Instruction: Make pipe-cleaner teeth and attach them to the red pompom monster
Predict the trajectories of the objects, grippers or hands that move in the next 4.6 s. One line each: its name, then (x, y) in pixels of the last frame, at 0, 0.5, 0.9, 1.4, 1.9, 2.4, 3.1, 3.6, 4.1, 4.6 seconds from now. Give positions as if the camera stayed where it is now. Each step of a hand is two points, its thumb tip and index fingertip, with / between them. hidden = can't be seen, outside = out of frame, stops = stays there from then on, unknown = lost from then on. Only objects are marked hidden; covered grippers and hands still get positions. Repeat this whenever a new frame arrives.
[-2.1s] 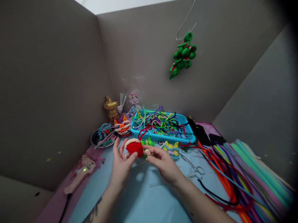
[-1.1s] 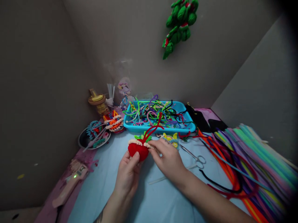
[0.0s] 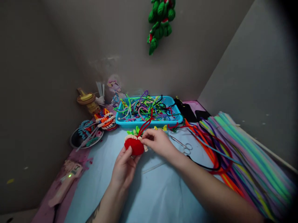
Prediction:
red pompom monster: (135, 146) (133, 145) (131, 146) (129, 146) (128, 145) (128, 142) (128, 142) (130, 143) (127, 142) (127, 142)
white pipe-cleaner teeth: (136, 138) (133, 137) (130, 138) (128, 140) (128, 137) (131, 136) (131, 136) (132, 137) (129, 136) (129, 136)
left hand: (133, 146)/(132, 138) (131, 146)/(130, 137) (130, 148)/(130, 140) (133, 151)/(128, 144) (129, 150)/(119, 144) (132, 153)/(135, 151) (132, 153)/(135, 150) (132, 151)/(136, 153) (132, 153)/(134, 152) (132, 153)/(134, 151)
right hand: (143, 141)/(143, 143) (141, 139)/(138, 139) (139, 141)/(137, 143) (141, 141)/(138, 143) (139, 141)/(138, 144) (137, 148)/(133, 149) (136, 149)/(133, 151) stops

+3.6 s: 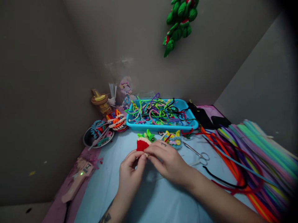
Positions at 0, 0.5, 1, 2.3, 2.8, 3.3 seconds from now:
left hand: (145, 156)/(148, 157) (144, 157)/(146, 156) (144, 157)/(147, 155) (145, 154)/(148, 153) (143, 155)/(146, 154) (141, 155)/(143, 152)

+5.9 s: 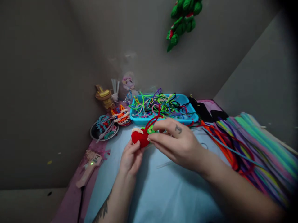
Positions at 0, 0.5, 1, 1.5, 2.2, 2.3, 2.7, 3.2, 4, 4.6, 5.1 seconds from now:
left hand: (142, 140)/(141, 135) (142, 141)/(140, 130) (144, 142)/(140, 131) (147, 143)/(143, 133) (146, 143)/(142, 133) (146, 143)/(143, 134) (147, 146)/(142, 137) stops
right hand: (154, 140)/(150, 141) (151, 136)/(148, 136) (152, 135)/(148, 135) (152, 136)/(149, 138) stops

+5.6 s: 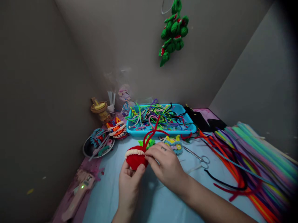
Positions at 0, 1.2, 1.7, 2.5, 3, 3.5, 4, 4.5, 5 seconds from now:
red pompom monster: (137, 159) (138, 159) (133, 155) (138, 155) (136, 155) (135, 153) (143, 152) (141, 161) (142, 161)
white pipe-cleaner teeth: (135, 152) (136, 152) (137, 149) (139, 148) (137, 149) (139, 147) (142, 145) (139, 158) (140, 156)
left hand: (143, 163)/(138, 153) (144, 163)/(138, 153) (133, 156)/(128, 148) (138, 160)/(130, 145) (137, 161)/(127, 145) (135, 161)/(126, 147) (142, 162)/(136, 151) (136, 161)/(129, 150) (134, 160)/(133, 152)
right hand: (148, 155)/(145, 158) (149, 155)/(145, 159) (152, 152)/(148, 151) (152, 148)/(152, 150) (145, 153)/(150, 154) unknown

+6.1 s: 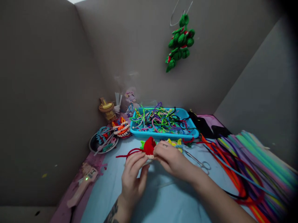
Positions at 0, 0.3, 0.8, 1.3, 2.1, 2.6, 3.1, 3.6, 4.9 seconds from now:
red pompom monster: (149, 147) (149, 158) (148, 160) (143, 153) (140, 152) (139, 152) (142, 153) (145, 157) (144, 158)
white pipe-cleaner teeth: (150, 157) hidden hidden hidden hidden hidden hidden hidden (142, 156)
left hand: (148, 168)/(147, 161) (147, 167)/(152, 158) (149, 170)/(151, 173) (142, 163)/(146, 163) (145, 164)/(147, 162) (144, 163)/(146, 161) (144, 164)/(149, 164) (147, 169)/(150, 171) (144, 169)/(137, 144)
right hand: (156, 156)/(155, 162) (154, 168)/(154, 174) (154, 170)/(153, 173) (149, 159)/(150, 164) (151, 158)/(150, 162) (151, 158)/(147, 162) (152, 161)/(146, 162) (156, 165)/(153, 169) (150, 156)/(146, 152)

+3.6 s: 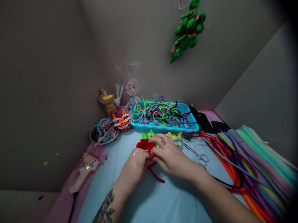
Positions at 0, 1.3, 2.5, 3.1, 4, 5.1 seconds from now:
red pompom monster: (146, 147) (145, 149) (141, 152) (139, 149) (141, 149) (145, 150)
white pipe-cleaner teeth: hidden (143, 146) (142, 145) (140, 141) (141, 142) (143, 141)
left hand: (148, 159)/(151, 161) (145, 158)/(138, 135) (148, 152)/(129, 137) (143, 147)/(128, 137) (147, 151)/(127, 136) (149, 151)/(137, 138)
right hand: (156, 155)/(153, 159) (151, 146)/(147, 143) (150, 143)/(153, 147) (150, 146)/(152, 144) (151, 144)/(153, 143) (154, 143)/(150, 145)

